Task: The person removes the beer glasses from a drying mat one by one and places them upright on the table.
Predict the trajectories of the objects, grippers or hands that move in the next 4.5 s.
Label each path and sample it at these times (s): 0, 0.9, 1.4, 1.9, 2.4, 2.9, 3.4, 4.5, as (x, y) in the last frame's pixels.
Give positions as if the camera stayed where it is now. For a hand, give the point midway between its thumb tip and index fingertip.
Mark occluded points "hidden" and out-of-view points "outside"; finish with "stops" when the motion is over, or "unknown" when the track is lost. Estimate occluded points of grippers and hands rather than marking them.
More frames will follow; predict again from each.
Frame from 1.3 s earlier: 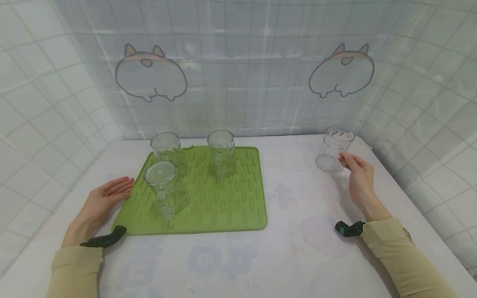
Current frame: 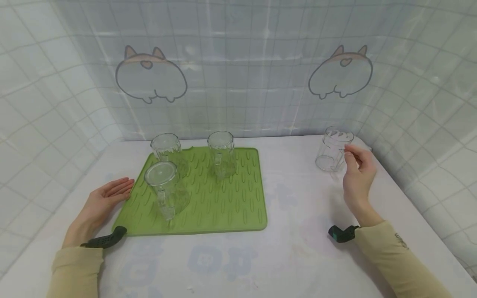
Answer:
right hand: (343, 149) (301, 156) (274, 162) (257, 163) (241, 163) (231, 164) (223, 163) (209, 164)

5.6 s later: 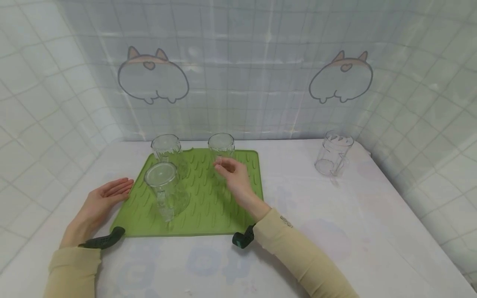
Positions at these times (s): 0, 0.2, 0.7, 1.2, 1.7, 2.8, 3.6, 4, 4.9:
clear glass beer mug: (222, 155) (222, 155) (222, 155) (222, 156) (228, 157) (246, 167) (255, 175) stops
left hand: (119, 187) (119, 187) (118, 187) (118, 187) (118, 187) (118, 187) (115, 170) (127, 150) (195, 172)
right hand: (208, 164) (208, 164) (207, 165) (208, 166) (216, 167) (238, 179) (246, 187) stops

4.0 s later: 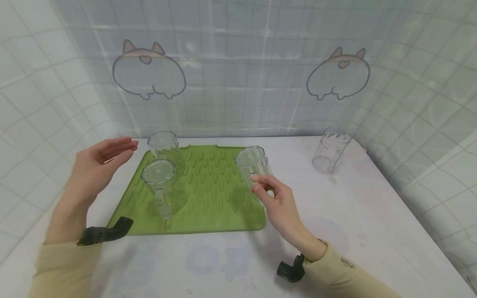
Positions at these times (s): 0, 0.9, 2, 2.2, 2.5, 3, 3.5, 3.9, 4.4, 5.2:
clear glass beer mug: (254, 171) (253, 170) (249, 175) (249, 177) (246, 180) (244, 183) (244, 184) (244, 181) (240, 175) (232, 158)
left hand: (124, 147) (194, 169) (216, 179) (217, 179) (217, 180) (218, 183) (218, 183) (217, 182) (211, 175) (200, 165)
right hand: (246, 184) (244, 185) (238, 199) (236, 201) (234, 205) (229, 212) (230, 212) (232, 210) (236, 201) (255, 178)

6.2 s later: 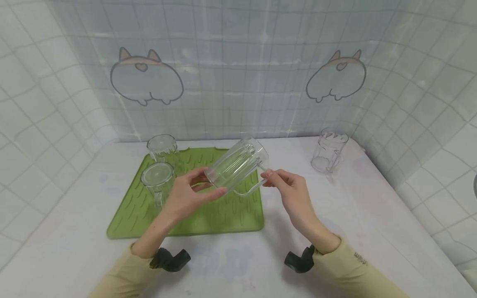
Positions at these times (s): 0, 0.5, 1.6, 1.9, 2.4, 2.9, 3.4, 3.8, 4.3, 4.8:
clear glass beer mug: (238, 165) (239, 171) (239, 176) (240, 174) (255, 162) (266, 159) (277, 151) (280, 151) (288, 149) (294, 153)
left hand: (212, 182) (215, 189) (221, 199) (214, 192) (121, 146) (108, 177) (114, 185) (115, 187) stops
right hand: (258, 176) (258, 177) (247, 188) (248, 186) (258, 176) (269, 167) (278, 160) (283, 157) (292, 155) (299, 155)

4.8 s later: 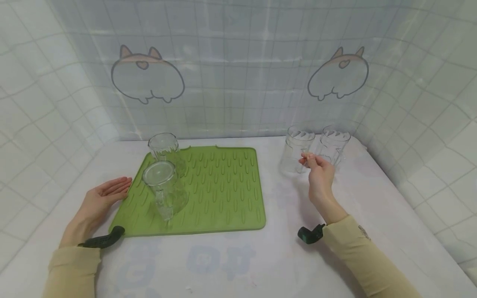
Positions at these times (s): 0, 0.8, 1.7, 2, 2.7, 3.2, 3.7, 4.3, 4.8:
right hand: (301, 154) (305, 155) (304, 153) (307, 153) (296, 152) (256, 172) (223, 188) (184, 198) (164, 202)

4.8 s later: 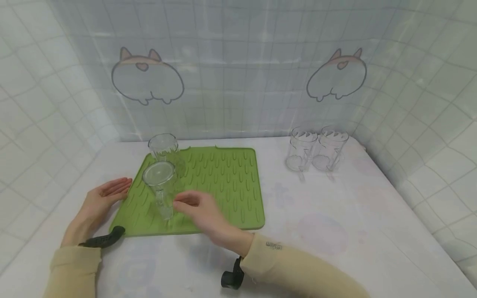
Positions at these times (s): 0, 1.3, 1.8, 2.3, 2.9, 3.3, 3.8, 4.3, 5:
clear glass beer mug: (164, 188) (164, 188) (164, 189) (165, 189) (166, 191) (167, 192) (174, 193) (189, 190) (204, 189)
right hand: (164, 204) (144, 207) (147, 202) (146, 200) (150, 205) (152, 206) (159, 206) (176, 203) (192, 202)

